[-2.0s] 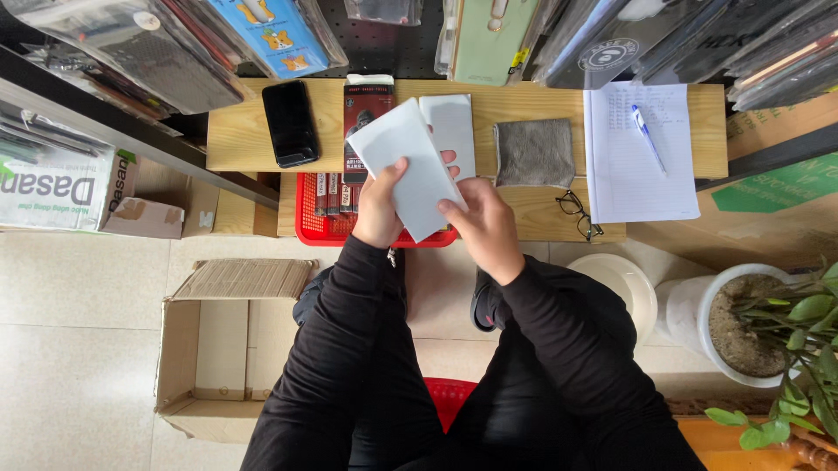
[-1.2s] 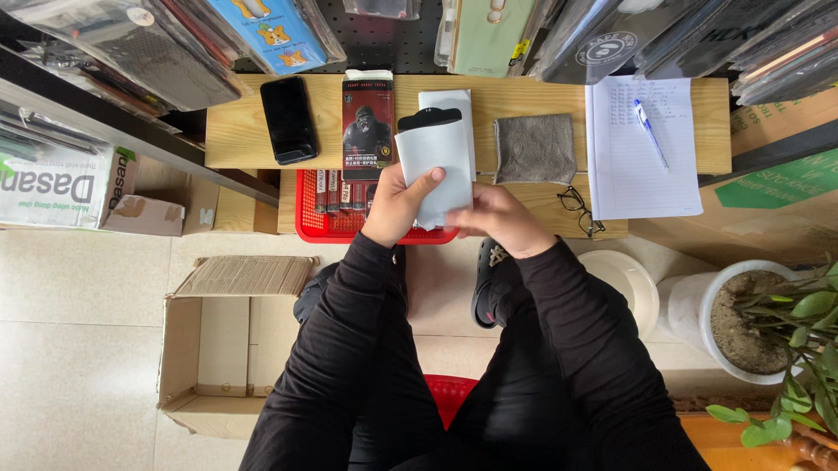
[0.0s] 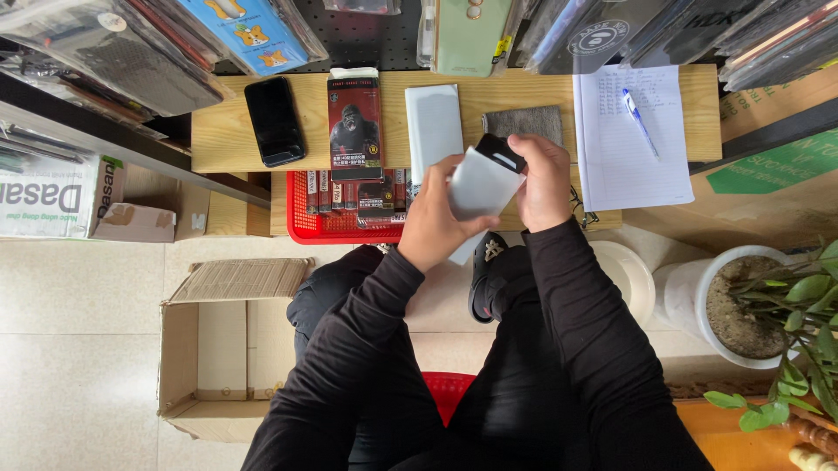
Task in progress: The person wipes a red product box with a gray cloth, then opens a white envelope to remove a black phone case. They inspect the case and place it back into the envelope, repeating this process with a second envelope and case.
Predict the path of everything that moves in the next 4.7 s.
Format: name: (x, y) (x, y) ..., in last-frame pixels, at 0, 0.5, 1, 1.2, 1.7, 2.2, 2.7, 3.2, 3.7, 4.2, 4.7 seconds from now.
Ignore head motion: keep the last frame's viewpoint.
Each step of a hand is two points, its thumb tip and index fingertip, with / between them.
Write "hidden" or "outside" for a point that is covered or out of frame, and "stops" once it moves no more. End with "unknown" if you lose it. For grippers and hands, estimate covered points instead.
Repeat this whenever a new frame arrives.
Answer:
white paper sleeve: (481, 194) (476, 254) (492, 285) (491, 281) (460, 290) (438, 293) (415, 274) (417, 275) (379, 250) (390, 260) (411, 281)
black screen protector with eagle logo: (500, 150) (495, 177) (527, 170) (536, 166) (473, 218) (456, 235) (426, 210) (428, 210) (383, 181) (397, 190) (433, 219)
left hand: (495, 226)/(464, 162) (484, 248)/(494, 231) (480, 288)/(533, 258) (480, 279)/(535, 255) (437, 205)/(502, 217) (431, 201)/(483, 208) (396, 178)/(452, 179) (397, 179)/(434, 175) (344, 154)/(407, 146) (361, 161)/(419, 155) (414, 185)/(450, 181)
right hand: (512, 146)/(512, 152) (518, 146)/(475, 137) (581, 110)/(539, 113) (597, 106)/(555, 112) (504, 151)/(468, 159) (496, 160)/(460, 162) (478, 164)/(474, 160) (443, 223)/(427, 163) (396, 294)/(366, 248) (406, 288)/(375, 251) (468, 199)/(447, 153)

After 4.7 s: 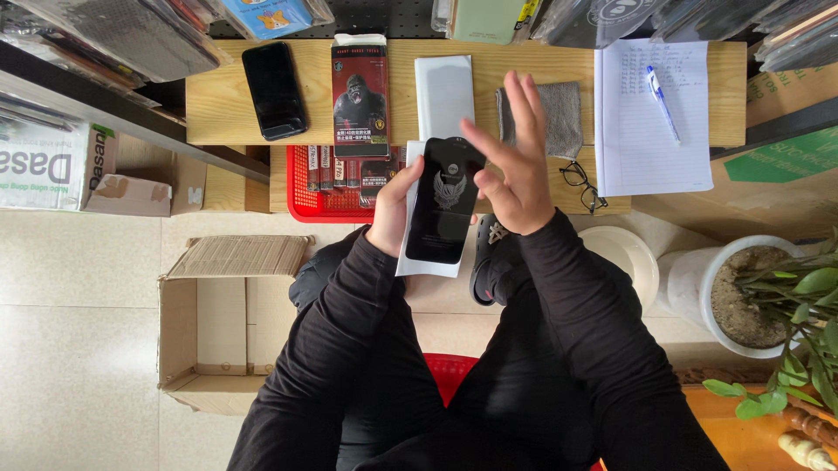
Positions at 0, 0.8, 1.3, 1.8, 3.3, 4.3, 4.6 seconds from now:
white paper sleeve: (419, 264) (398, 249) (418, 267) (398, 247) (426, 255) (404, 224) (405, 224)
black screen protector with eagle logo: (444, 200) (416, 176) (441, 202) (409, 168) (434, 189) (437, 201) (440, 199)
left hand: (424, 163)/(463, 160) (385, 142)/(443, 136) (425, 158)/(471, 177) (376, 139)/(436, 135) (399, 157)/(465, 152) (404, 166)/(426, 154) (408, 164)/(432, 158)
right hand: (484, 181)/(463, 130) (410, 273)/(379, 232) (470, 200)/(441, 149) (409, 292)/(375, 238) (484, 169)/(469, 139) (477, 200)/(474, 158) (479, 198)/(476, 158)

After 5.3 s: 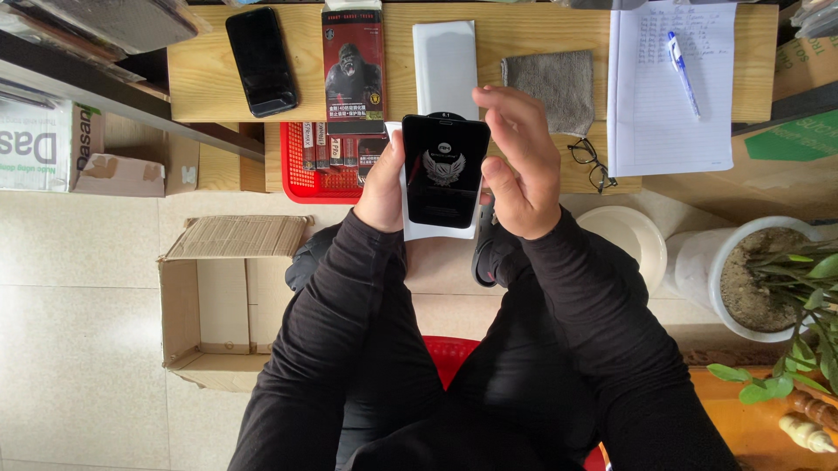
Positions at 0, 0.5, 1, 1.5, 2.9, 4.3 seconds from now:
white paper sleeve: (429, 229) (431, 227) (430, 230) (422, 227) (365, 194) (388, 194)
black screen protector with eagle logo: (444, 170) (443, 172) (441, 175) (438, 175) (365, 127) (370, 136)
left hand: (400, 138)/(464, 129) (401, 149)/(438, 124) (397, 151)/(437, 129) (398, 144)/(436, 126) (303, 93)/(327, 52) (312, 104)/(350, 88)
right hand: (496, 165)/(493, 122) (494, 168)/(488, 125) (490, 176)/(486, 137) (485, 177)/(482, 144) (433, 222)/(416, 164) (425, 233)/(406, 188)

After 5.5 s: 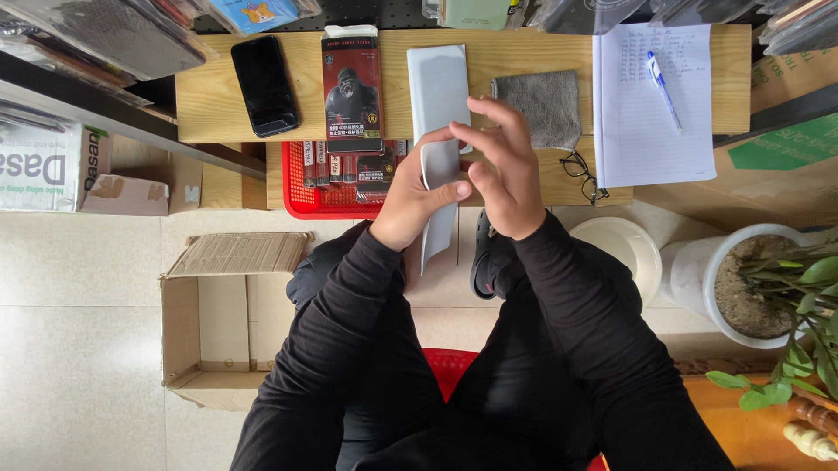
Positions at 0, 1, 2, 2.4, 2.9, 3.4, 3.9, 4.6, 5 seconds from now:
white paper sleeve: (440, 196) (404, 159) (428, 176) (426, 171) (439, 141) (446, 151) (448, 174) (417, 161) (414, 142)
black screen protector with eagle logo: (446, 137) (506, 123) (494, 140) (493, 150) (520, 126) (531, 117) (461, 132) hidden hidden
left hand: (469, 190)/(458, 130) (388, 124)/(401, 138) (438, 146)/(429, 161) (433, 148)/(426, 162) (438, 155)/(426, 168) (435, 164)/(444, 154) (454, 164)/(447, 165) (406, 128)/(404, 135) (341, 118)/(381, 118)
right hand: (474, 171)/(453, 133) (544, 122)/(493, 99) (542, 140)/(465, 130) (532, 162)/(469, 132) (520, 151)/(569, 64) (532, 118)/(592, 69) (460, 160)/(463, 116) (423, 207)/(437, 209) (414, 213)/(414, 222)

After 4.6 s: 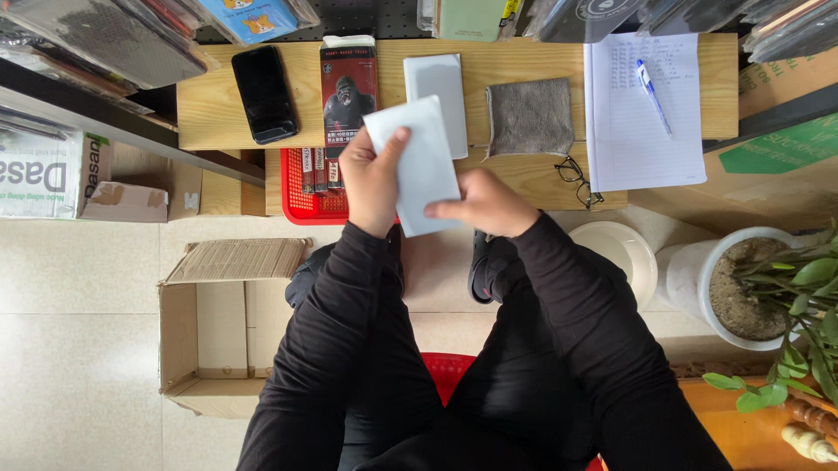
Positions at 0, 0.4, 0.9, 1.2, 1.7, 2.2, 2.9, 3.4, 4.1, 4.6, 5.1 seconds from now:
white paper sleeve: (414, 166) (411, 147) (473, 171) (462, 170) (357, 111) (350, 100) (345, 87) (339, 105) stops
white paper sleeve: (439, 94) (439, 94) (439, 94) (439, 94) (439, 94) (441, 109) (450, 111) (403, 179) (419, 271) (410, 438) (467, 420)
black screen protector with eagle logo: hidden hidden hidden hidden hidden hidden hidden hidden (431, 93) (458, 164) (517, 188)
left hand: (403, 134)/(401, 142) (339, 125)/(378, 125) (460, 178)/(443, 190) (460, 180)/(439, 185) (371, 122)/(338, 104) (361, 125)/(337, 108) (372, 141)/(332, 97) (376, 129)/(399, 98) (406, 152)/(464, 154) (434, 216)/(475, 222) (466, 245)/(533, 279)
right hand: (420, 211)/(434, 213) (411, 217)/(412, 226) (507, 119)/(483, 155) (508, 122)/(491, 150) (472, 135)/(472, 148) (435, 148)/(470, 141) (462, 139)/(470, 151) (440, 182)/(441, 181) (424, 211)/(424, 215) (522, 183)/(483, 221) (567, 175)/(518, 130)

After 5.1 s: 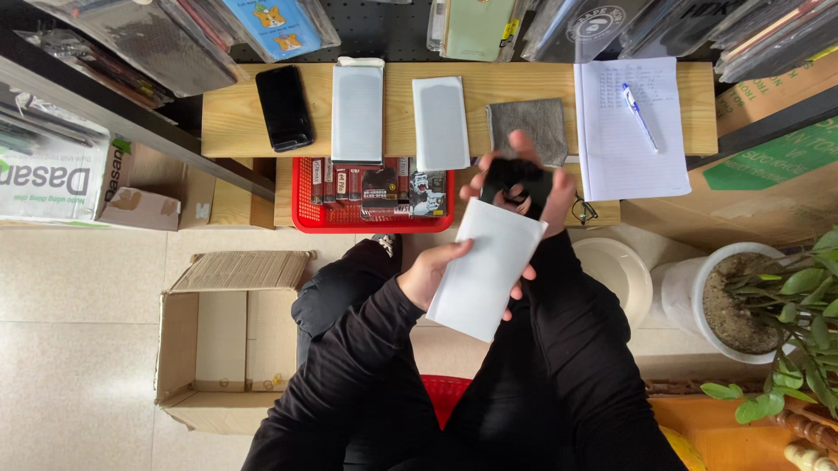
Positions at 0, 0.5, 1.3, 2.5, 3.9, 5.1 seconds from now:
white paper sleeve: (486, 270) (482, 279) (413, 276) (393, 266) (426, 183) (429, 183)
black screen protector with eagle logo: (516, 187) (526, 189) (444, 227) (415, 206) (445, 230) (444, 230)
left hand: (470, 234)/(532, 267) (468, 230)/(536, 255) (415, 189)/(473, 206) (382, 173)/(433, 173) (427, 198)/(461, 205) (435, 197)/(473, 200)
right hand: (561, 174)/(516, 135) (588, 147)/(555, 138) (483, 203)/(466, 159) (423, 273)/(397, 231) (462, 237)/(435, 187) (453, 236)/(438, 180)

